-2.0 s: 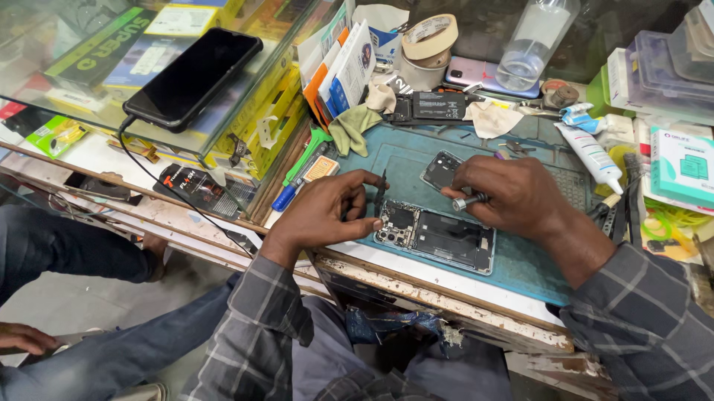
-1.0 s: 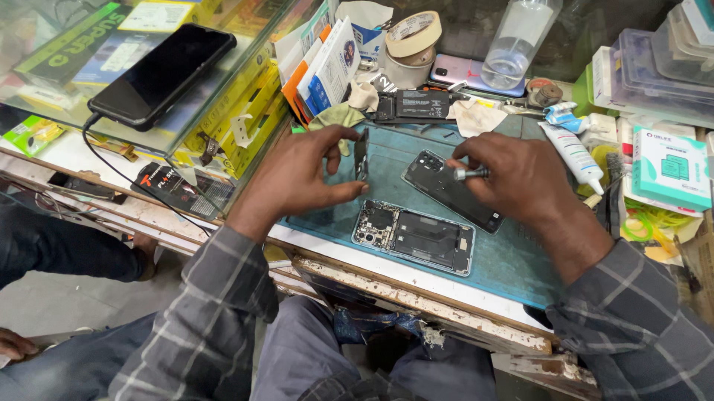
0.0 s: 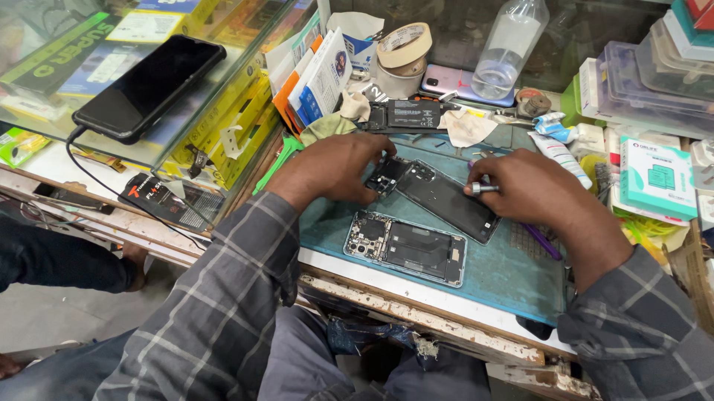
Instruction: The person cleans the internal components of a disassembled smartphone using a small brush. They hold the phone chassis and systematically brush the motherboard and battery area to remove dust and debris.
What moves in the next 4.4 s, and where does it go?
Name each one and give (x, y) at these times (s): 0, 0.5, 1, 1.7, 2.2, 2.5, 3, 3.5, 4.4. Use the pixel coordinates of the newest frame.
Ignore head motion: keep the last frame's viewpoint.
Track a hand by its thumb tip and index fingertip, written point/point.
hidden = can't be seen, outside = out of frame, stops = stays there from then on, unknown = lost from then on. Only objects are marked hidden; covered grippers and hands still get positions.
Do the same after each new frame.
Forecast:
opened smartphone chassis: (405, 248) (405, 248) (405, 248) (405, 248) (405, 248) (405, 248) (405, 248) (410, 249) (406, 231)
small black motherboard cover: (387, 174) (403, 168) (405, 170) (400, 172) stops
silver precision screwdriver: (483, 188) (478, 185) (477, 184) (470, 168) (458, 166) stops
left hand: (371, 199)/(387, 155) (383, 189)/(402, 147) (380, 189)/(401, 148) (371, 222)/(381, 180) (349, 224)/(345, 212) (363, 239)/(352, 213) (368, 268)/(363, 205) (372, 268)/(365, 208) (366, 242)/(353, 152)
right hand: (489, 198)/(472, 189) (479, 192)/(473, 181) (480, 192)/(472, 180) (462, 178)/(460, 158) (457, 178)/(456, 155) (445, 177)/(449, 169) (421, 211)/(423, 204) (418, 220)/(417, 211) (415, 218)/(413, 198)

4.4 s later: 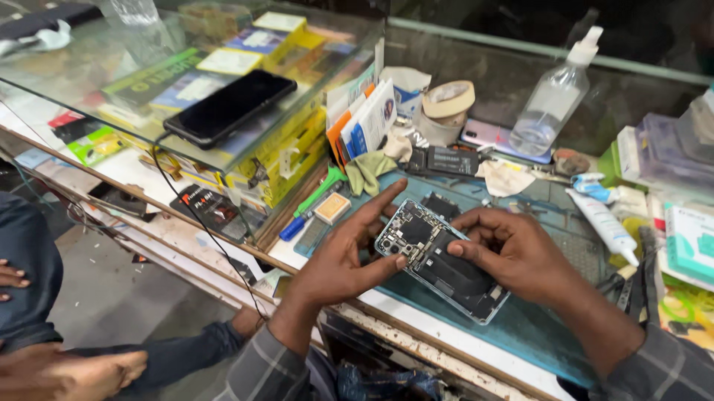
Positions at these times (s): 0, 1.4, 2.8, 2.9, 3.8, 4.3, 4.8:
left hand: (407, 264)/(404, 179) (402, 267)/(404, 208) (403, 271)/(403, 204) (405, 271)/(405, 203) (405, 272)/(405, 205) (407, 276)/(405, 205) (412, 283)/(404, 206)
right hand: (451, 250)/(450, 233) (440, 254)/(448, 237) (437, 256)/(442, 228) (437, 257)/(442, 229) (439, 257)/(443, 228) (439, 252)/(444, 226) (446, 246)/(445, 226)

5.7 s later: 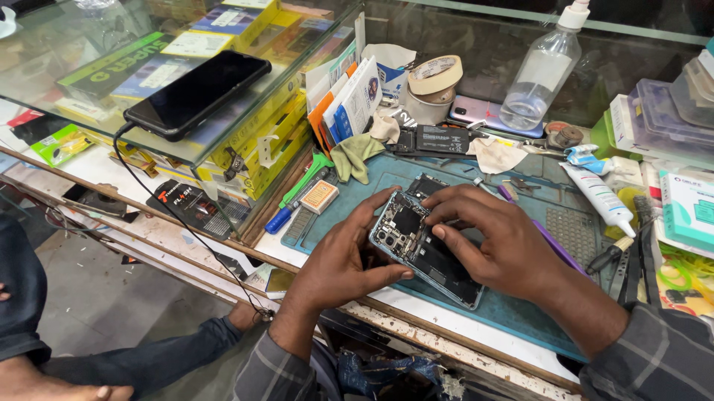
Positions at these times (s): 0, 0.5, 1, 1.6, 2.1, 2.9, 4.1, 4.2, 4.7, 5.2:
right hand: (439, 234)/(434, 224) (450, 221)/(440, 211) (451, 219)/(444, 204) (424, 277)/(421, 261) (428, 277)/(418, 265) (425, 278)/(411, 259) (427, 267)/(417, 254) (429, 266)/(418, 249) (432, 274)/(416, 255) (429, 274)/(416, 257)

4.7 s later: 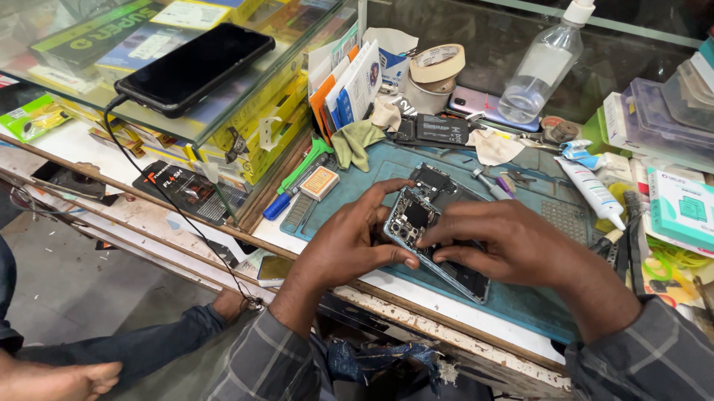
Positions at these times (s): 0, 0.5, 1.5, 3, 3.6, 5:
right hand: (441, 262)/(425, 243) (438, 262)/(425, 245) (445, 276)/(426, 244) (467, 284)/(441, 244) (535, 310)/(485, 257) (480, 224)/(465, 202)

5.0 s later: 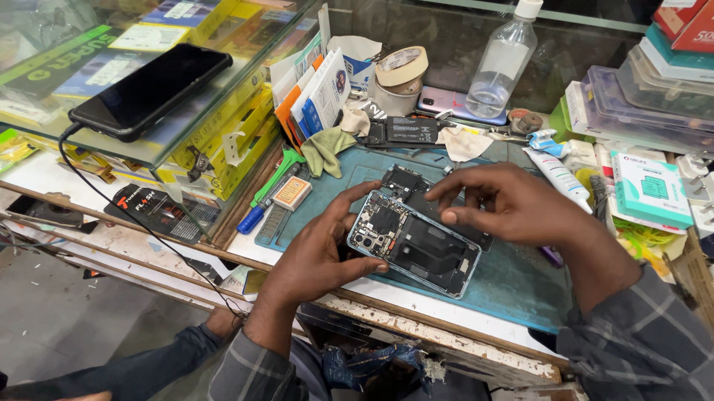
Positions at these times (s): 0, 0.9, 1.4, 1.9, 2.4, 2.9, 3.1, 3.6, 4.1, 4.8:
opened smartphone chassis: (414, 244) (403, 213) (400, 212) (397, 210) (390, 215) stops
purple toothbrush: (544, 250) (544, 250) (544, 250) (544, 250) (531, 186) (435, 189) (418, 205) (389, 208) (397, 209) (432, 203)
left hand: (387, 269)/(378, 182) (389, 230)/(386, 205) (390, 224)/(390, 202) (388, 224)/(388, 200) (377, 221)/(375, 192) (373, 222)/(376, 195) (375, 223)/(377, 192) (376, 223)/(374, 190) (376, 223)/(373, 192) (374, 226)/(375, 198)
right hand: (446, 220)/(433, 200) (430, 218)/(429, 209) (616, 164)/(616, 153) (573, 176)/(580, 165) (524, 192)/(523, 174) (469, 195)/(448, 179) (457, 210)/(438, 195) stops

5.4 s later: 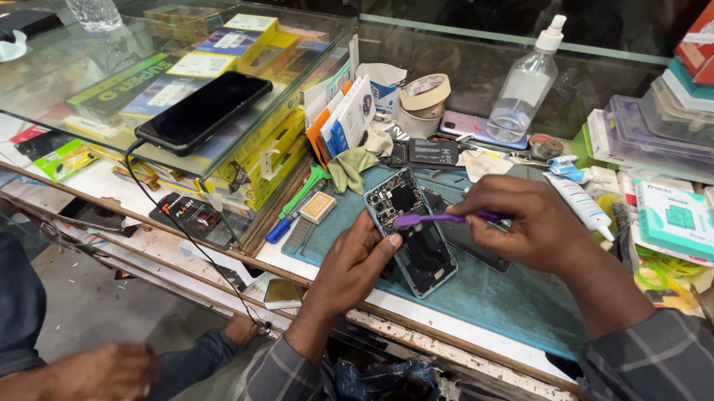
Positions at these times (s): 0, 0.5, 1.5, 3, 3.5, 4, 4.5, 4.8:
left hand: (397, 239)/(397, 210) (396, 237)/(397, 208) (397, 237)/(398, 208) (402, 236)/(402, 204) (400, 237)/(394, 202) stops
right hand: (471, 228)/(458, 213) (473, 225)/(459, 210) (469, 226)/(457, 214) (465, 229)/(455, 215) (466, 221)/(455, 205) (452, 225)/(442, 212) (448, 228)/(438, 215) (446, 227)/(435, 216)

